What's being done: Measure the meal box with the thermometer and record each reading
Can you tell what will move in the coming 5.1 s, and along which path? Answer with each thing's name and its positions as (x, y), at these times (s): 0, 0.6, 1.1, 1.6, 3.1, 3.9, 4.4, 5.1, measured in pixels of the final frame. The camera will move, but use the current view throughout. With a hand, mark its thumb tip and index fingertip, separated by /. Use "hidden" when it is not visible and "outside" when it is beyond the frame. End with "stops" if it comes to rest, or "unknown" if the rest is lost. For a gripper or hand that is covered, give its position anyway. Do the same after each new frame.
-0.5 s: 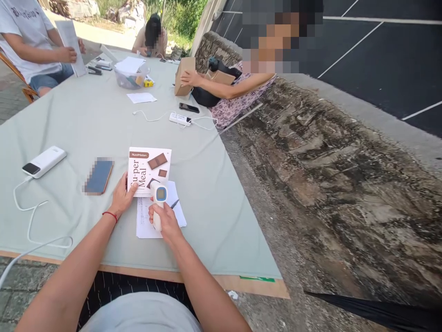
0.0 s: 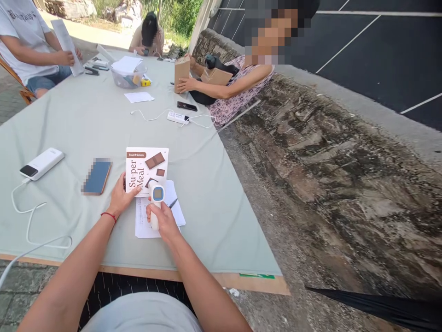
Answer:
white and brown Super Meal box: (146, 171) (146, 169) (143, 168) hidden (152, 162) stops
white and blue infrared thermometer: (156, 200) (198, 205) (199, 200) (205, 206) stops
black pen: (173, 204) (173, 204) (173, 204) (164, 216) (159, 200) (161, 200) stops
right hand: (150, 203)/(149, 203) (183, 211)/(184, 209) (195, 205)/(201, 197) (172, 206)/(167, 208) (149, 200)/(150, 203) stops

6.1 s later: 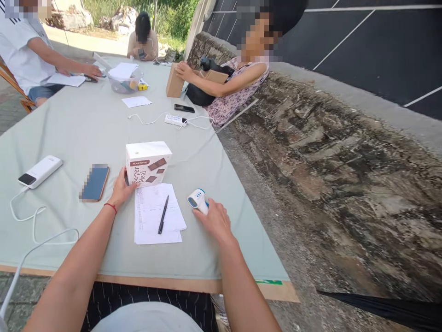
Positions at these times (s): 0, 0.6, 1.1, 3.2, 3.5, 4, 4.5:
white and blue infrared thermometer: (200, 202) (155, 191) (153, 192) (201, 210) stops
black pen: (164, 214) (164, 214) (164, 214) (166, 218) (181, 201) (169, 209) (166, 209)
left hand: (140, 182)/(130, 166) (132, 180)/(132, 176) (133, 181)/(133, 177) (132, 188)/(121, 177) (135, 204)/(135, 201) (146, 212)/(144, 202) (146, 213)/(145, 203)
right hand: (196, 209)/(204, 200) (151, 193)/(151, 200) (149, 194)/(150, 200) (171, 210)/(164, 210) (168, 205)/(169, 206) (152, 208)/(152, 209) (150, 209)/(151, 211)

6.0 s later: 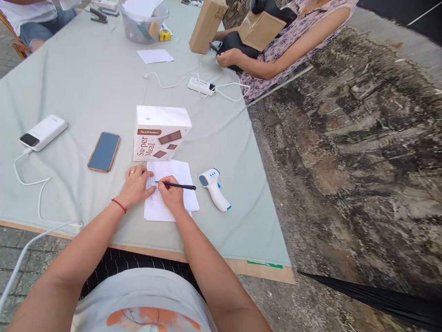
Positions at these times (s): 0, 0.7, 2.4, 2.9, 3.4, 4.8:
white and brown Super Meal box: (162, 134) (162, 134) hidden (151, 140) (152, 139) hidden
white and blue infrared thermometer: (215, 189) (215, 189) (181, 169) (165, 168) (163, 170) (208, 179)
right hand: (160, 183)/(160, 185) (162, 183)/(161, 184) (174, 179)/(171, 182) (159, 174)/(156, 177) (155, 174)/(155, 179) (203, 185)/(210, 182)

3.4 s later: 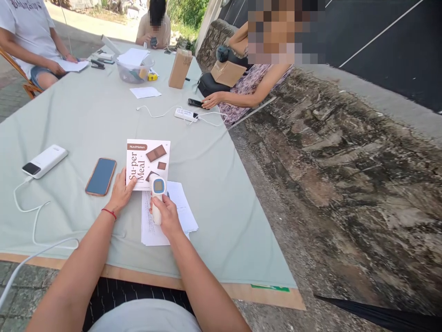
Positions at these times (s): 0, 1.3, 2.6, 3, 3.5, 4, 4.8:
white and blue infrared thermometer: (158, 193) (203, 199) (206, 208) stops
right hand: (152, 197)/(152, 201) (199, 205)/(206, 202) (159, 206)/(158, 206) stops

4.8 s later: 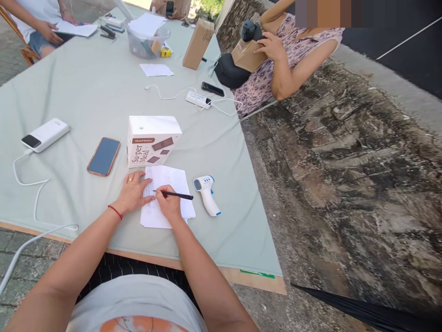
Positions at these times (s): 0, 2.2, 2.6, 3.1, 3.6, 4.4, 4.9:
white and blue infrared thermometer: (207, 195) (163, 176) (163, 176) (160, 175) (185, 181) (206, 194) (206, 194)
black pen: (174, 194) hidden hidden hidden (170, 194) (167, 194) (182, 201)
left hand: (152, 197)/(151, 182) (137, 159)/(131, 148) stops
right hand: (158, 191)/(157, 193) (159, 180)/(157, 185) (156, 178)/(156, 182) (154, 179)/(155, 181) (176, 185)/(176, 181) (168, 189)/(171, 182) (172, 189)/(169, 185)

